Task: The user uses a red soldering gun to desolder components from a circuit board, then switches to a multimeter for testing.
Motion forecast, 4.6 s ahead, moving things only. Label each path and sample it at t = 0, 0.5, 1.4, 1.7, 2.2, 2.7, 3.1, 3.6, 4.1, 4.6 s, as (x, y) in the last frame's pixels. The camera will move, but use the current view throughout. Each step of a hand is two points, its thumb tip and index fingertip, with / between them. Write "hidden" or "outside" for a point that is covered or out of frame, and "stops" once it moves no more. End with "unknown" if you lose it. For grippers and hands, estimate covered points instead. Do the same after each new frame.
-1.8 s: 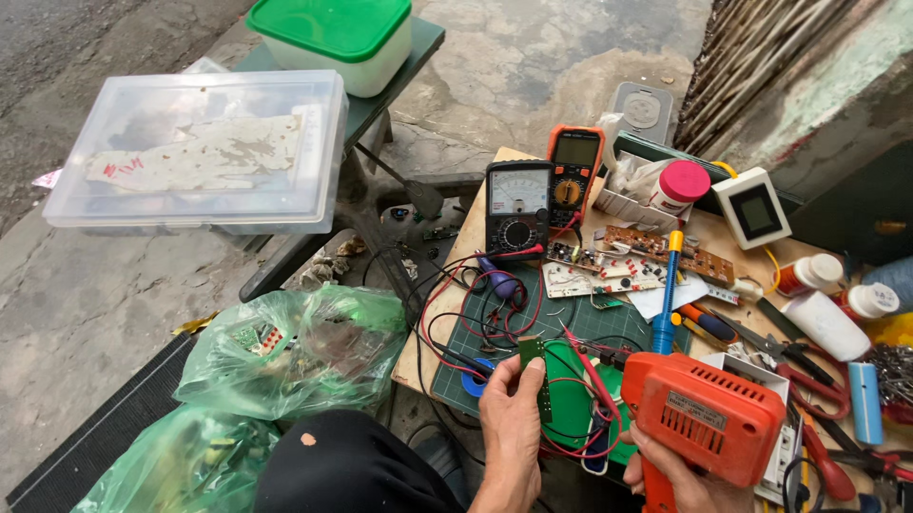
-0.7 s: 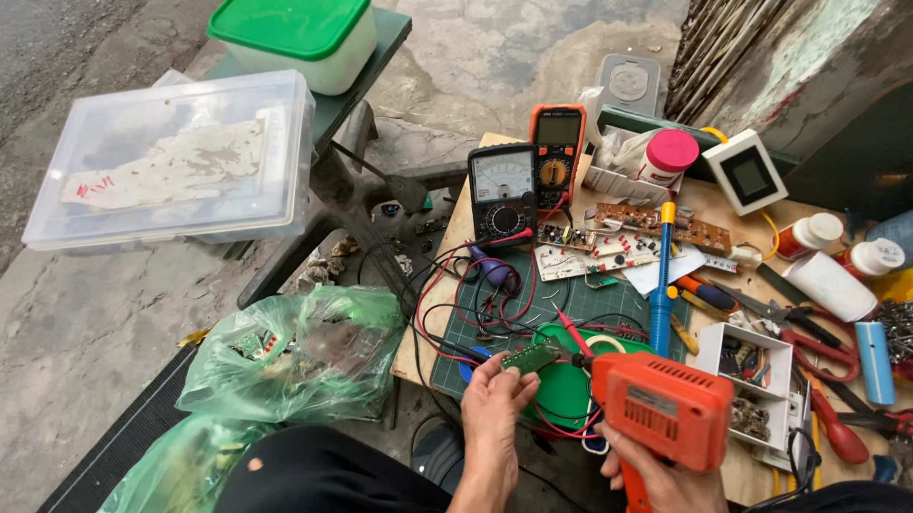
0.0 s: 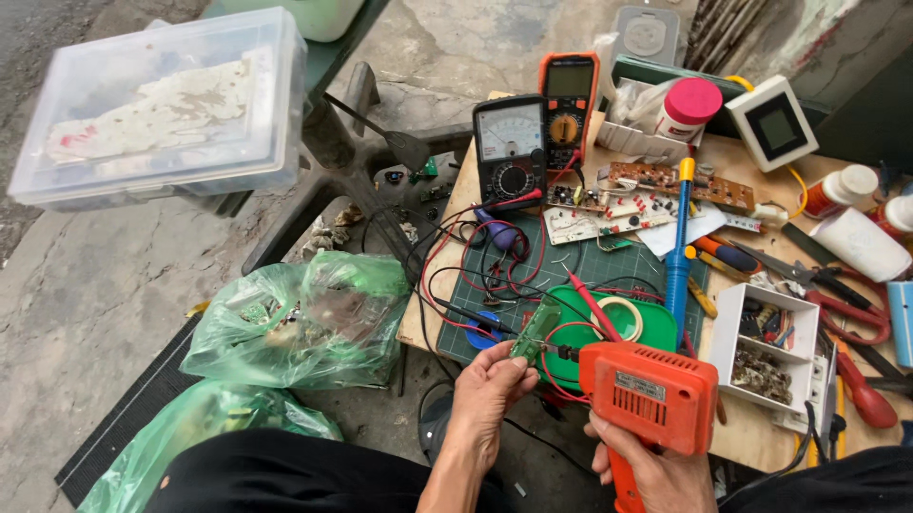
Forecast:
right hand: (595, 416)/(590, 438) (602, 422)/(600, 437) (596, 411)/(592, 417) (595, 411)/(590, 416) (594, 409)/(592, 426) (599, 412)/(591, 413) (597, 409)/(594, 423) (598, 408)/(593, 410) (597, 406)/(592, 423) (596, 405)/(592, 413)

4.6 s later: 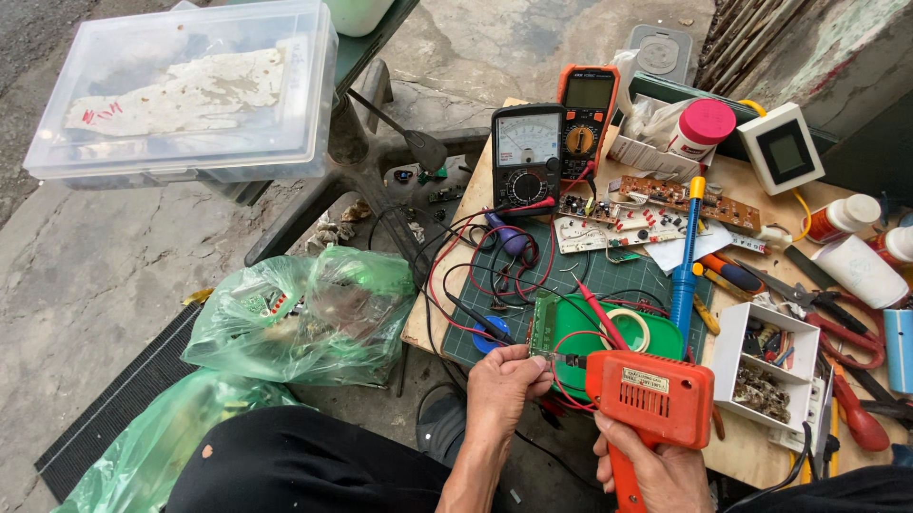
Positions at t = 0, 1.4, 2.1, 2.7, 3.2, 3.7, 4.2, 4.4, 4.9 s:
red soldering gun: (649, 402) (715, 417) (831, 409) (792, 395) (775, 387) (795, 398) (829, 422) (849, 422) outside
small green circuit board: (542, 326) (580, 351) (596, 350) (598, 333) (587, 332) (587, 332) (605, 330) (617, 315) (605, 295)
left hand: (541, 358)/(530, 353) (565, 367)/(556, 362) (576, 375)/(561, 370) (570, 346)/(557, 349) (554, 342)/(546, 325) (552, 326)/(555, 307) (603, 350)/(587, 329) (620, 339)/(606, 310) (601, 300)/(611, 291)
right hand: (601, 413)/(596, 422) (653, 408)/(637, 429) (777, 415)/(795, 429) (723, 374)/(762, 374) (735, 398)/(802, 383) (748, 405)/(799, 402) (757, 401)/(861, 407) (761, 384)/(838, 382) (839, 368)/(816, 359)

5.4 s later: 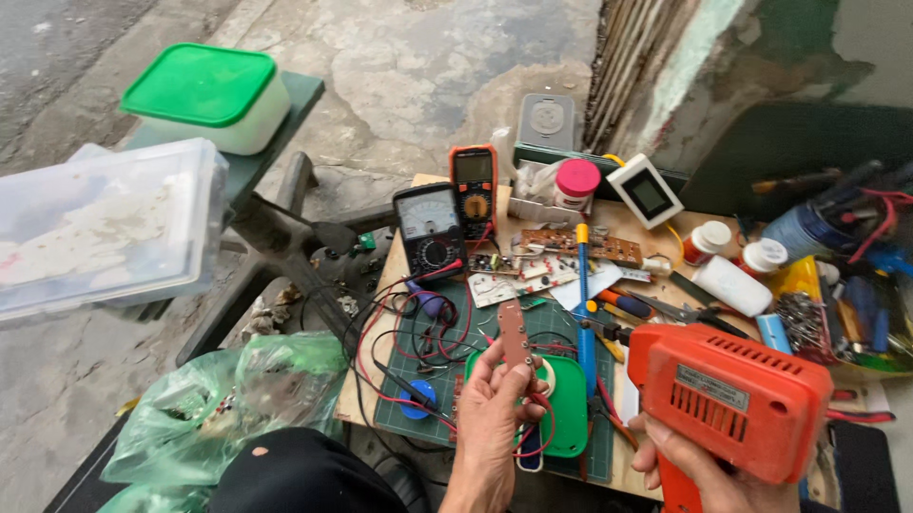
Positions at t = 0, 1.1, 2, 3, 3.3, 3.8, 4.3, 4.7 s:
red soldering gun: (725, 405) (590, 339) (603, 388) (586, 397) stops
small green circuit board: (515, 342) (502, 358) (459, 349) (456, 360) stops
left hand: (523, 363)/(507, 339) (492, 364)/(499, 346) (463, 353)/(468, 352) (458, 368)/(465, 371) (458, 369)/(464, 374) (458, 371)/(464, 372) (466, 371)/(471, 372) (467, 371)/(472, 371)
right hand: (653, 420)/(638, 426) (533, 361)/(549, 343) (552, 410)/(547, 423) (546, 422)/(542, 423) (546, 424)/(541, 433) (542, 421)/(538, 441) (546, 418)/(543, 425) (545, 420)/(542, 438)

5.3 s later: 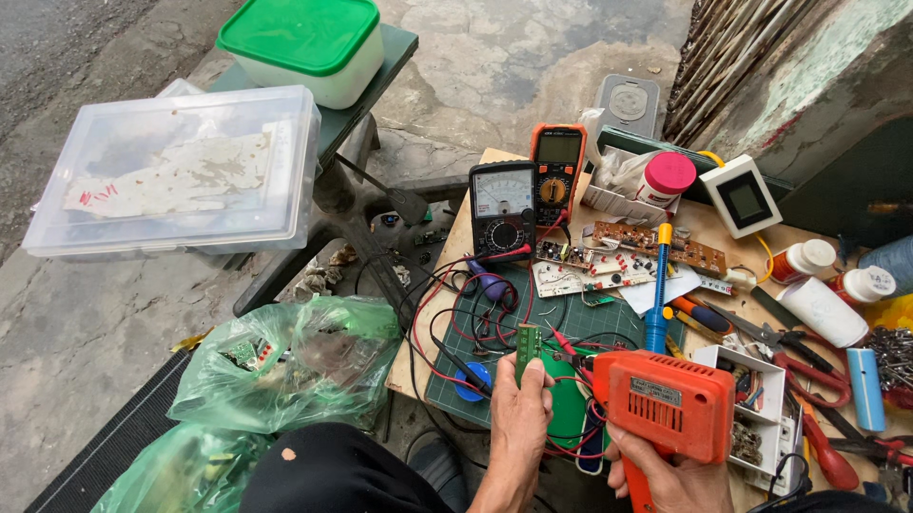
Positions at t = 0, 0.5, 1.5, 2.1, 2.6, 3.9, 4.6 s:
red soldering gun: (662, 408) (666, 409) (665, 409) (663, 412) (688, 409) (690, 410) (661, 413)
small green circuit board: (528, 352) (529, 352) (528, 351) (533, 351) (530, 348) (544, 369) (547, 348)
left hand: (535, 361)/(541, 362) (536, 365)/(541, 364) (534, 360)/(541, 365) (542, 362)/(548, 374) (536, 355)/(542, 361) (538, 369)/(500, 355) (520, 362)/(529, 349)
right hand: (612, 425)/(607, 435) (616, 429)/(610, 443) (617, 428)/(612, 440) (613, 428)/(611, 432) (626, 420)/(623, 428) (635, 417)/(622, 426) (614, 433)/(604, 432)

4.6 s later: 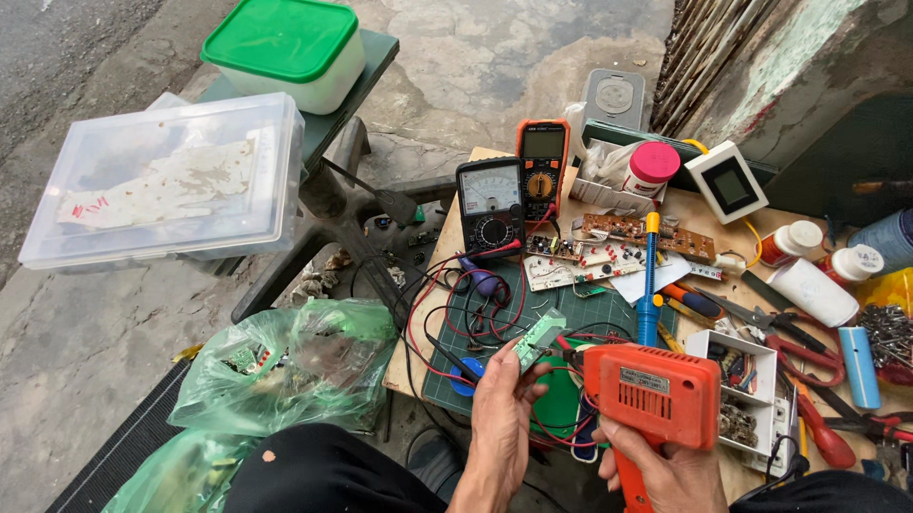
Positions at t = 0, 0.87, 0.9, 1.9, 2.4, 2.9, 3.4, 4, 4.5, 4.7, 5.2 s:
red soldering gun: (651, 398) (651, 398) (651, 398) (650, 401) (652, 402) (654, 401) (725, 407) (753, 395) (759, 402) stops
small green circuit board: (538, 339) (538, 334) (538, 334) (537, 335) (539, 335) (540, 333) (556, 356) (594, 376) (639, 415) (653, 423) (693, 415)
left hand: (511, 353)/(521, 341) (535, 363)/(523, 351) (535, 363)/(523, 351) (536, 364)/(525, 355) (539, 364)/(526, 357) (539, 361)/(525, 361) (552, 385)/(538, 375) (578, 401)/(569, 396) (614, 441)/(608, 428) (628, 442)/(627, 436) (553, 399)/(550, 398)
right hand: (605, 419)/(596, 419) (609, 420)/(600, 415) (609, 420)/(601, 412) (607, 422)/(602, 437) (609, 422)/(603, 438) (611, 424)/(605, 443) (664, 417)/(660, 440) (733, 423)/(785, 426) (624, 407)/(626, 408) (639, 418)/(632, 412) (670, 396)/(716, 377)

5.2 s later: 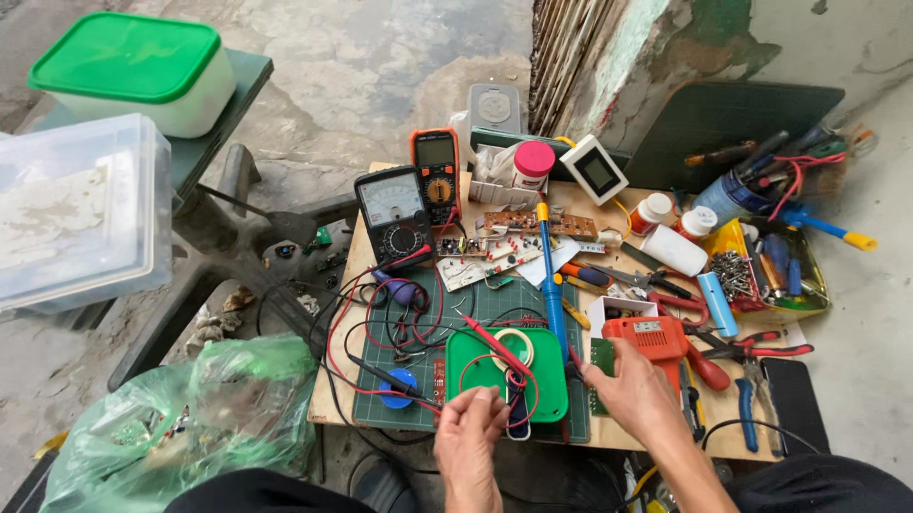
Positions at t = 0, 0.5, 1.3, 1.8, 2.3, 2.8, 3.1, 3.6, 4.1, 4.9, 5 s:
red multimeter probe: (495, 346) (495, 346) (529, 265) (384, 343) (547, 331) (579, 361) (597, 366) (599, 381) (549, 392) (492, 384) (494, 387)
black multimeter probe: (385, 378) (385, 378) (385, 378) (426, 359) (483, 334) (519, 353) (535, 352) (537, 356) (503, 355) (477, 381) (478, 384)
tiny electronic component: hidden hidden hidden hidden (416, 331) (441, 329) (457, 329) (469, 318) (454, 319) (451, 357) (453, 358)
left hand: (483, 391)/(480, 392) (410, 384)/(413, 382) (289, 406)/(296, 400) (320, 396)/(319, 385) (411, 344)/(413, 330) (439, 341)/(439, 330) (452, 339)/(452, 330) (467, 326)/(462, 313) (450, 323)/(447, 315) (441, 358)/(438, 349) (445, 360)/(441, 351)
right hand: (581, 362)/(615, 338) (543, 327)/(553, 310) (517, 274)/(526, 284) (390, 354)/(394, 355) (510, 344)/(499, 326) (539, 360)/(529, 348) (555, 365)/(544, 351) (565, 373)/(544, 355) (531, 374)/(501, 387) (476, 394)/(484, 378) (480, 398)/(484, 385)

